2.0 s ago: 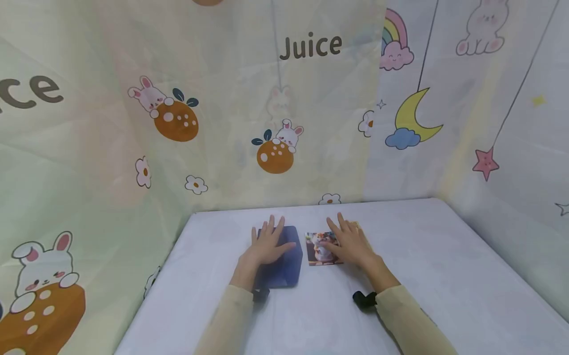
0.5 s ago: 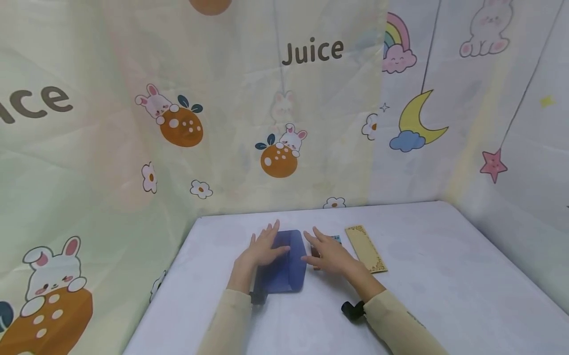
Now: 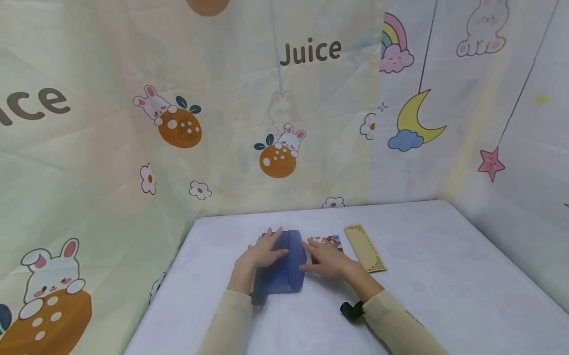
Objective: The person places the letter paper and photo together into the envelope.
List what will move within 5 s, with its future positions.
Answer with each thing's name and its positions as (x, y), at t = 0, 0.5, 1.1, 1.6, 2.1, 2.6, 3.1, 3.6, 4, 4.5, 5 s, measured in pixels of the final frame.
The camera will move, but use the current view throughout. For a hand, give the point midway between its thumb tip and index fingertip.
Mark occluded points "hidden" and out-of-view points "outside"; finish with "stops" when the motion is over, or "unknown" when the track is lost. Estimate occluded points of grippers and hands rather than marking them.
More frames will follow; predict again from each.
left hand: (286, 240) (288, 246) (289, 252) (294, 257) (292, 257) (290, 259) (282, 263) stops
right hand: (302, 256) (303, 263) (301, 267) stops

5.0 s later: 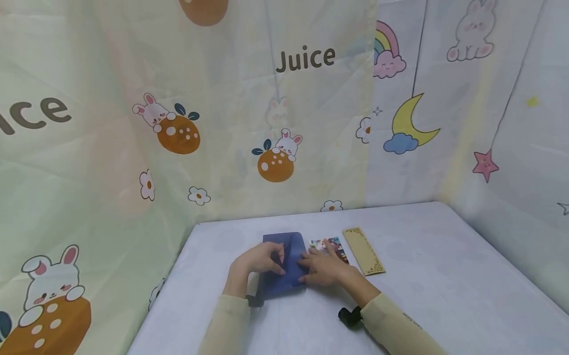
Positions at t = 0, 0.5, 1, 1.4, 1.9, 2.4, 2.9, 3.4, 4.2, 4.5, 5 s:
colorful photo: (328, 253) (328, 253) (328, 255) (328, 255) (328, 255) (327, 255) (325, 252) (324, 251) (323, 240) (324, 237) (318, 233)
right hand: (300, 273) (304, 265) (319, 257) (322, 257) (326, 245) (327, 248) (325, 248) (326, 250) (328, 233) stops

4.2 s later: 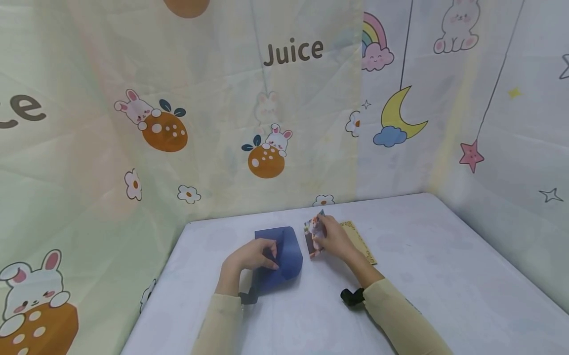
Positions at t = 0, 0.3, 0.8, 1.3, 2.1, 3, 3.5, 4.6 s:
colorful photo: (316, 235) (316, 232) (310, 227) (307, 227) (302, 236) (295, 245) (294, 247) (290, 255)
right hand: (320, 228) (323, 222) (319, 224) (316, 224) (311, 231) (306, 238) (305, 241) (298, 250)

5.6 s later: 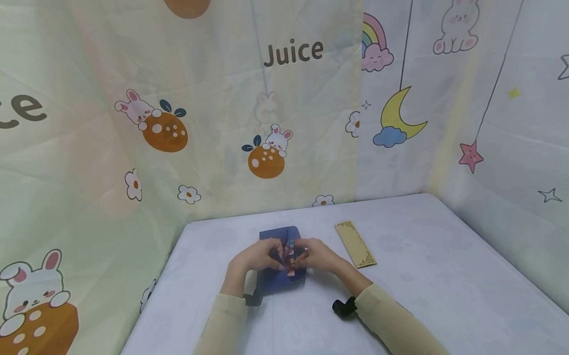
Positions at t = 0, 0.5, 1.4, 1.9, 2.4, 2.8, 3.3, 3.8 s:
right hand: (295, 257) (290, 261) (288, 262) (299, 246) (308, 237) (319, 232) (323, 231) (329, 230)

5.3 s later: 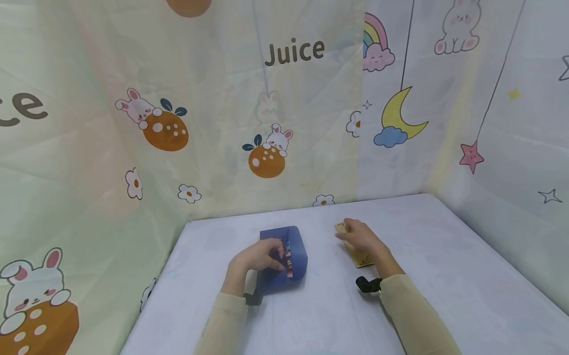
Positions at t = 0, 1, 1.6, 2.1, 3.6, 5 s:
folded tan letter paper: (357, 245) (356, 244) (355, 244) (353, 243) (348, 235) (323, 234)
right hand: (344, 227) (349, 231) (350, 233) (350, 236) (351, 225) (327, 229)

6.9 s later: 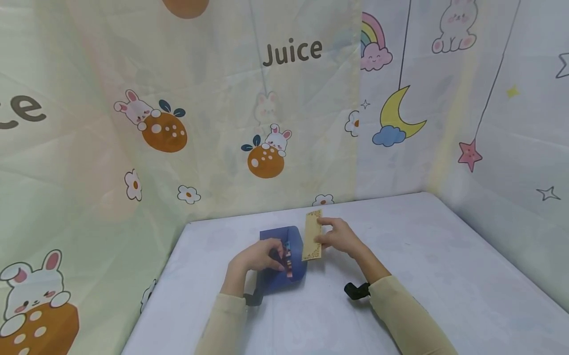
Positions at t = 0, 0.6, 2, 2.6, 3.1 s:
folded tan letter paper: (312, 235) (307, 239) (298, 250) stops
right hand: (317, 230) (311, 235) (302, 245) stops

